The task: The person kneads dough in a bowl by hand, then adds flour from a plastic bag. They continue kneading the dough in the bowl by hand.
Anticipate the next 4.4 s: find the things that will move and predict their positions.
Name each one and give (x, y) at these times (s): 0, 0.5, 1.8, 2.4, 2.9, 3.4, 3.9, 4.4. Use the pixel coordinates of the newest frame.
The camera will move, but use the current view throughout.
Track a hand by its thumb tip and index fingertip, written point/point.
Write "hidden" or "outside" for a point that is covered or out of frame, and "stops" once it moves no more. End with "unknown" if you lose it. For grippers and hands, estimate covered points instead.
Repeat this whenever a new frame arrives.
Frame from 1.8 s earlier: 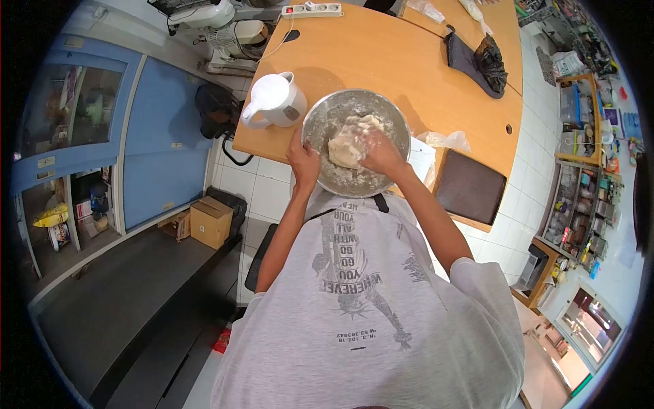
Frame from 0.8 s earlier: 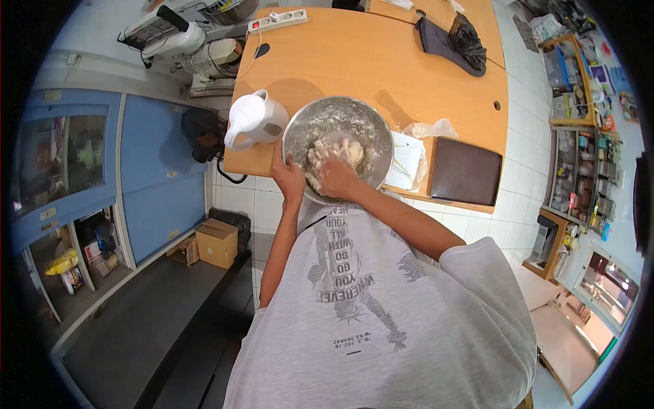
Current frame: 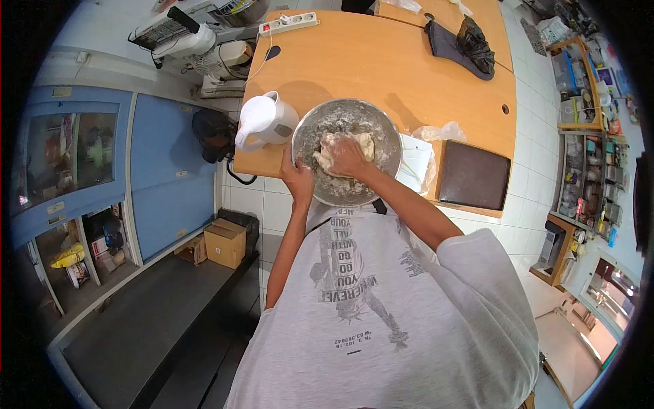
right hand: (325, 163)/(321, 136) (327, 150)/(320, 137) (330, 163)/(323, 139) (342, 176)/(332, 148) (333, 168)/(326, 141) (334, 165)/(327, 138) (354, 180)/(347, 148) (332, 167)/(324, 138)

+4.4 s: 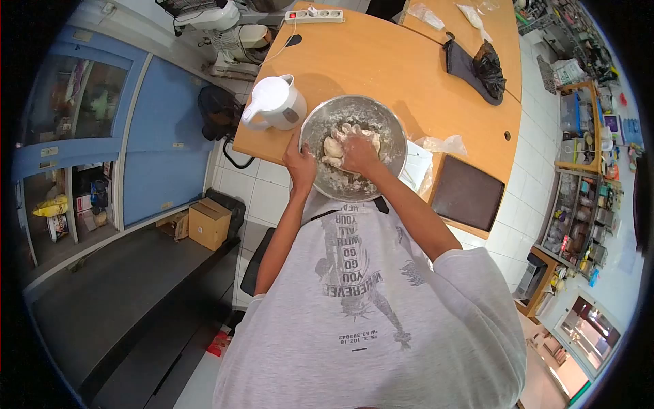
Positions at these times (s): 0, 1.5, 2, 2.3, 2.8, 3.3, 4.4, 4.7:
right hand: (336, 159)/(334, 129) (342, 155)/(346, 137) (332, 163)/(335, 129) (334, 157)/(335, 125) (341, 155)/(329, 136) (341, 164)/(335, 134) (346, 162)/(336, 144) (336, 148)/(338, 127)

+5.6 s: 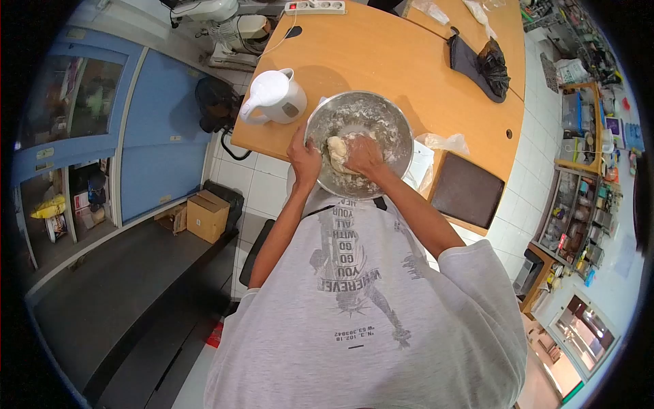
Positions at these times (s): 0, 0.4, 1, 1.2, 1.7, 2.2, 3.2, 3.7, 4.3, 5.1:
right hand: (341, 158)/(344, 140) (349, 176)/(346, 143) (351, 157)/(352, 121) (338, 156)/(341, 129) (343, 156)/(341, 133) (339, 155)/(335, 129) (335, 150)/(338, 136) (333, 148)/(339, 115) (339, 103)/(342, 92) (329, 123)/(333, 110)

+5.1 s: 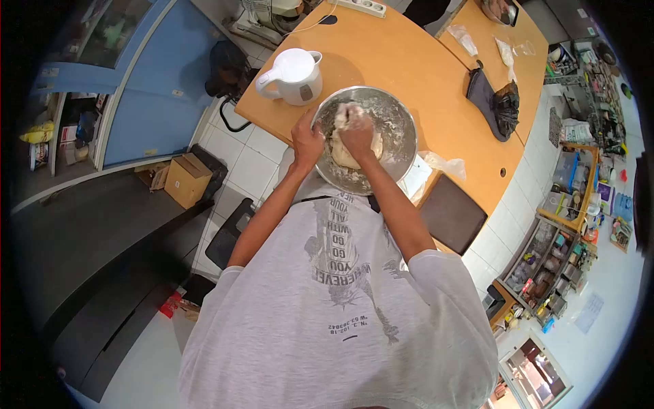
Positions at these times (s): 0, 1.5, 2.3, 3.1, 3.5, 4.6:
right hand: (343, 115)/(350, 104) (330, 136)/(333, 120) (371, 119)/(369, 112) (339, 134)/(355, 115) (365, 114)/(371, 106) (330, 141)/(334, 118)

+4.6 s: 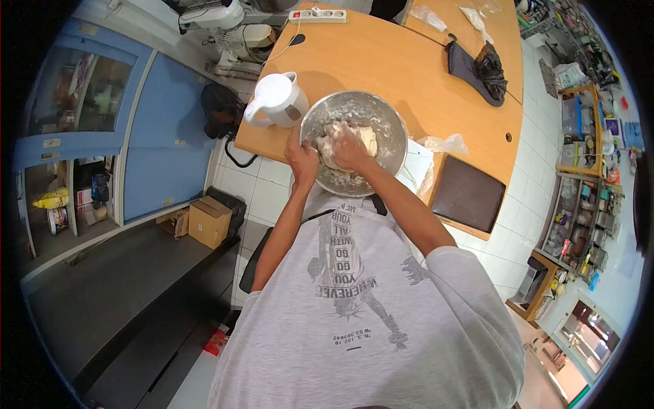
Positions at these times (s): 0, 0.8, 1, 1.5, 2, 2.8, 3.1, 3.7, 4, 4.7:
lump of pale dough: (348, 145) (339, 157) (341, 162) (344, 156) (349, 153) (348, 147) (344, 133) (351, 155) (355, 151) (358, 151)
left hand: (306, 138)/(303, 123) (312, 142)/(308, 122) (317, 141)/(314, 123) (348, 106)/(354, 95) (342, 104)/(349, 95) (330, 104)/(334, 96) (330, 107)/(337, 95) (330, 108)/(337, 95) (331, 107)/(338, 97) (329, 108)/(333, 100)
right hand: (327, 152)/(325, 129) (343, 155)/(353, 142) (346, 166)/(358, 142) (338, 154)/(369, 138) (343, 139)/(359, 130) (356, 181)/(355, 158) (392, 122)/(380, 108) (336, 156)/(345, 134) (338, 147)/(348, 130) (344, 179)/(349, 152)

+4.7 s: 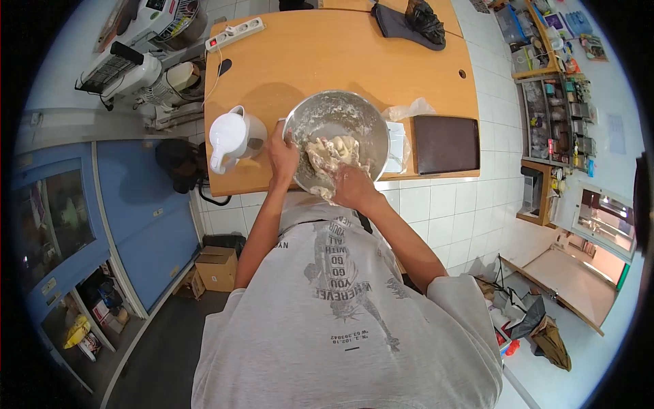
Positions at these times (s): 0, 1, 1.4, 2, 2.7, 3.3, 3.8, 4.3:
right hand: (332, 188)/(325, 161) (320, 163)/(329, 152) (314, 165)/(317, 140) (322, 159)/(321, 132) (322, 161)/(315, 137) (317, 152)/(315, 127) (334, 188)/(326, 162) (324, 166)/(320, 137)

